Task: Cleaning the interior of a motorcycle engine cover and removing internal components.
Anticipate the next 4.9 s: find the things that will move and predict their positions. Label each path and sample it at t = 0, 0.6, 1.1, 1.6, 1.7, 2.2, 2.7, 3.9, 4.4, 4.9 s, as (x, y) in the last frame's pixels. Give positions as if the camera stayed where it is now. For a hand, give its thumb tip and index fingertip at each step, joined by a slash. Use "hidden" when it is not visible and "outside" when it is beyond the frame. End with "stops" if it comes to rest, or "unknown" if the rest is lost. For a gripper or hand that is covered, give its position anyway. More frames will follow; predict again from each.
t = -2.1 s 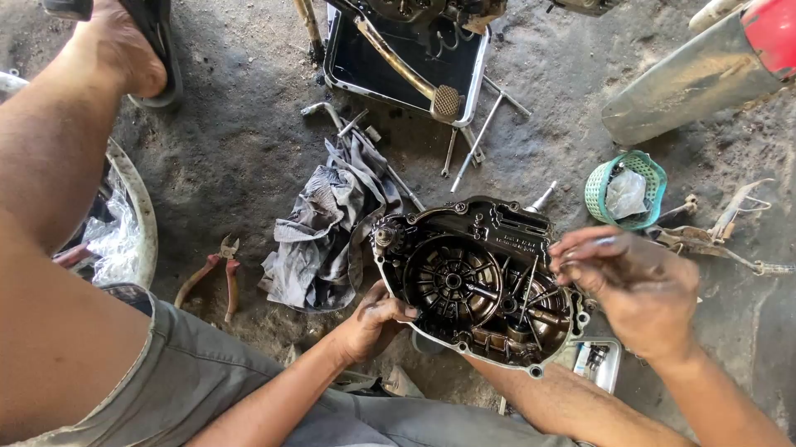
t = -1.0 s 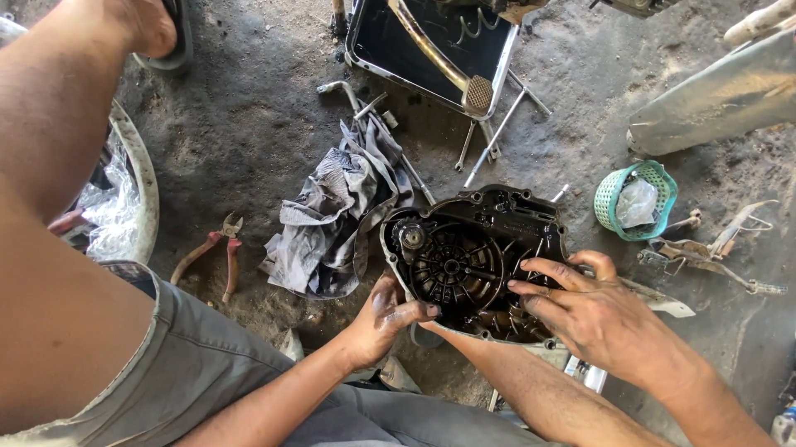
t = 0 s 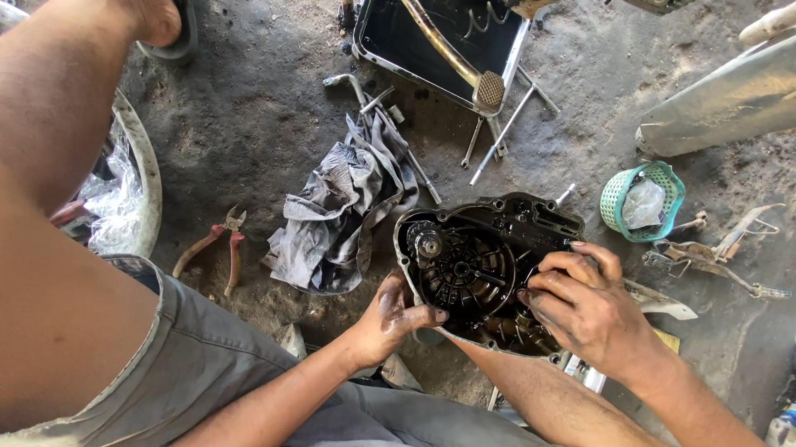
black oily motorcycle engine cover: (490, 274) (485, 272) (477, 267) (465, 254) (461, 250) (462, 248) (448, 243) (375, 175) stops
left hand: (430, 318)/(432, 284) (433, 316)/(435, 277) (444, 313)/(438, 282) (406, 298)/(398, 278) (407, 295)/(397, 275) (403, 294)/(394, 272) (410, 280)/(395, 272) (385, 210)/(372, 194) (373, 195)/(361, 190) (384, 192)/(376, 192)
right hand: (535, 310)/(529, 306) (523, 298)/(523, 294) (521, 304)/(520, 301) (513, 319)/(518, 295) (506, 333)/(510, 281) (512, 343)/(520, 275) (511, 268)/(525, 241) (420, 191)/(436, 160) (397, 200)/(421, 200) (401, 200)/(428, 199)

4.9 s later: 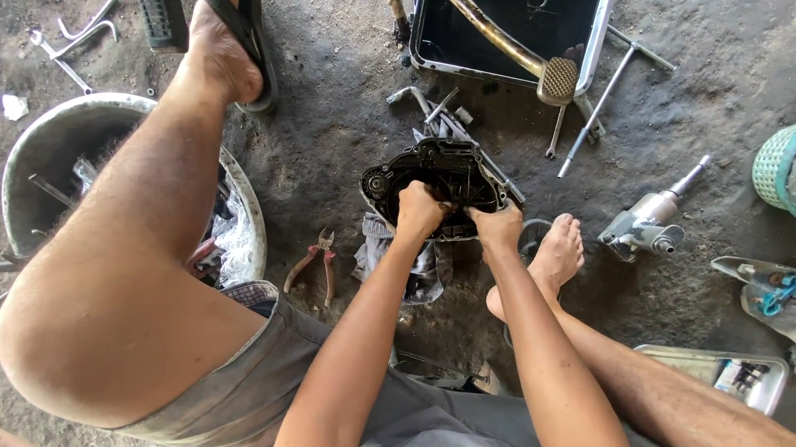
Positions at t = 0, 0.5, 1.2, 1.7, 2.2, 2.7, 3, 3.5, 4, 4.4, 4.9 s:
right hand: (471, 208)/(505, 201) (465, 209)/(498, 200) (467, 213)/(489, 206) (468, 210)/(494, 203) (468, 211)/(494, 203) (464, 211)/(489, 206) (462, 213)/(483, 211) (461, 210)/(485, 210) (464, 208)/(500, 199) (464, 211)/(494, 200) (462, 209)/(494, 200)

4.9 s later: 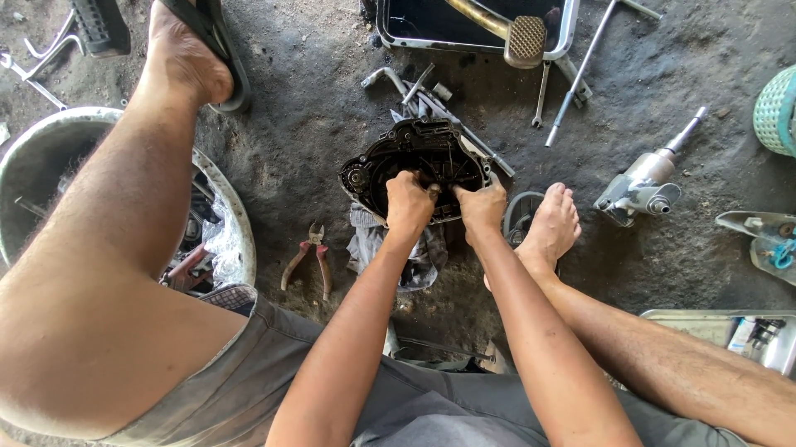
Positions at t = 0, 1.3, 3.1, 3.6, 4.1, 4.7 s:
black oily motorcycle engine cover: (417, 171) (418, 171) hidden hidden (444, 183) (424, 174)

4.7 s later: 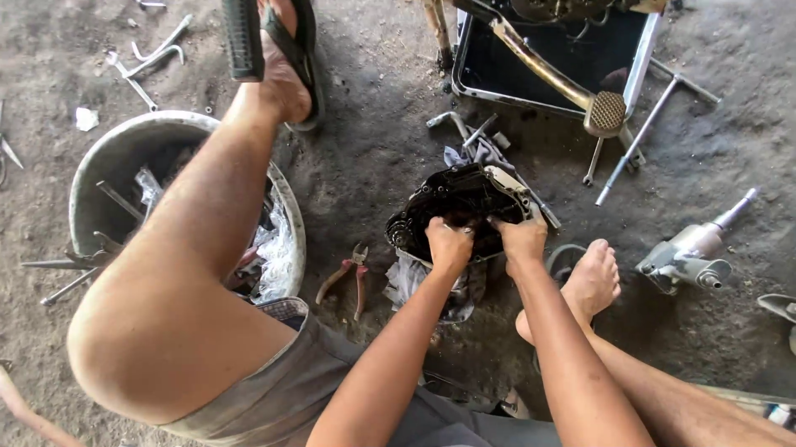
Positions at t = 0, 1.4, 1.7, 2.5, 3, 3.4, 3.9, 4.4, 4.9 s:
left hand: (448, 213)/(463, 225) (476, 221)/(469, 225) (470, 221)/(465, 222) (467, 222)/(465, 218) (471, 216)/(466, 220) (478, 225)/(468, 226) (471, 216)/(467, 224) (476, 224)/(469, 225) (476, 222)/(468, 223)
right hand: (487, 217)/(526, 203) (483, 211)/(526, 218) (487, 216)/(522, 213) (486, 215)/(512, 211) (482, 215)/(506, 208) (481, 212)/(503, 206) (483, 213)/(504, 206) (489, 219)/(506, 212) (493, 221)/(510, 219)

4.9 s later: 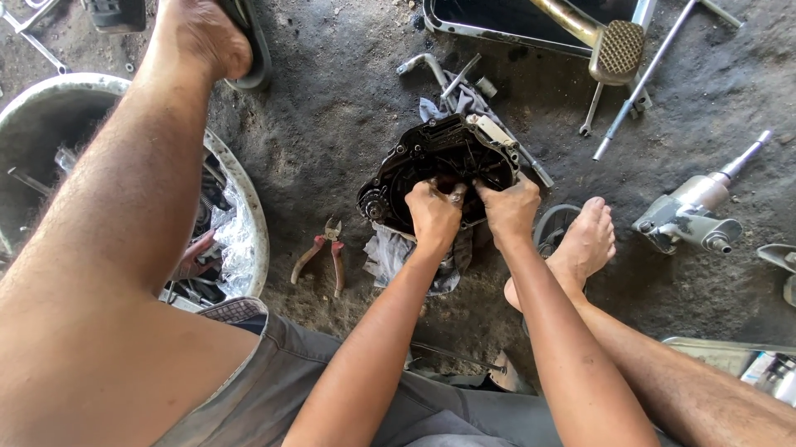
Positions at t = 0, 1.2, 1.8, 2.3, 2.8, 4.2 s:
right hand: (479, 187)/(497, 183) (473, 183)/(492, 176) (476, 185)/(495, 178) (472, 183)/(490, 174) (465, 178)/(499, 168) (471, 184)/(488, 177)

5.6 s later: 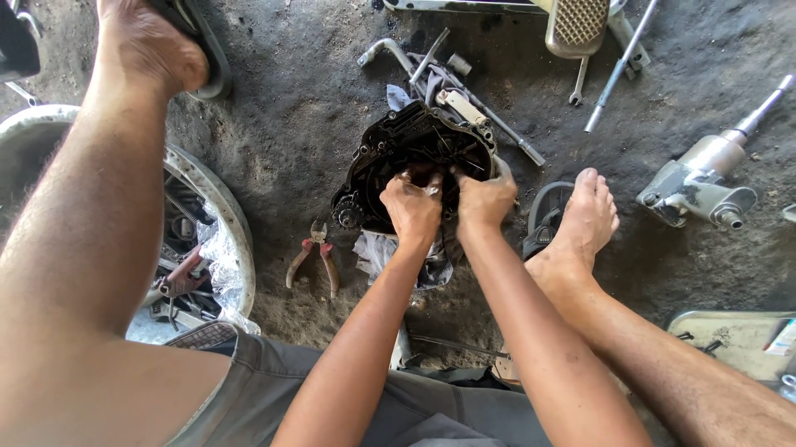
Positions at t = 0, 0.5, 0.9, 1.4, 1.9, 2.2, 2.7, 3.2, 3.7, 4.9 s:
left hand: (437, 178)/(427, 186) (432, 178)/(424, 186) (433, 179)/(425, 187) (430, 179)/(424, 186) (433, 173)/(426, 179) (431, 172)/(424, 176) (433, 175)/(426, 183) (434, 178)/(422, 184) (433, 177)/(429, 173) (425, 159)/(427, 154)
right hand: (452, 177)/(481, 159) (449, 178)/(474, 184) (439, 176)/(471, 194) (450, 169)/(486, 182) (446, 170)/(491, 179) (447, 168)/(490, 179) (446, 171)/(489, 178) (449, 171)/(487, 172) stops

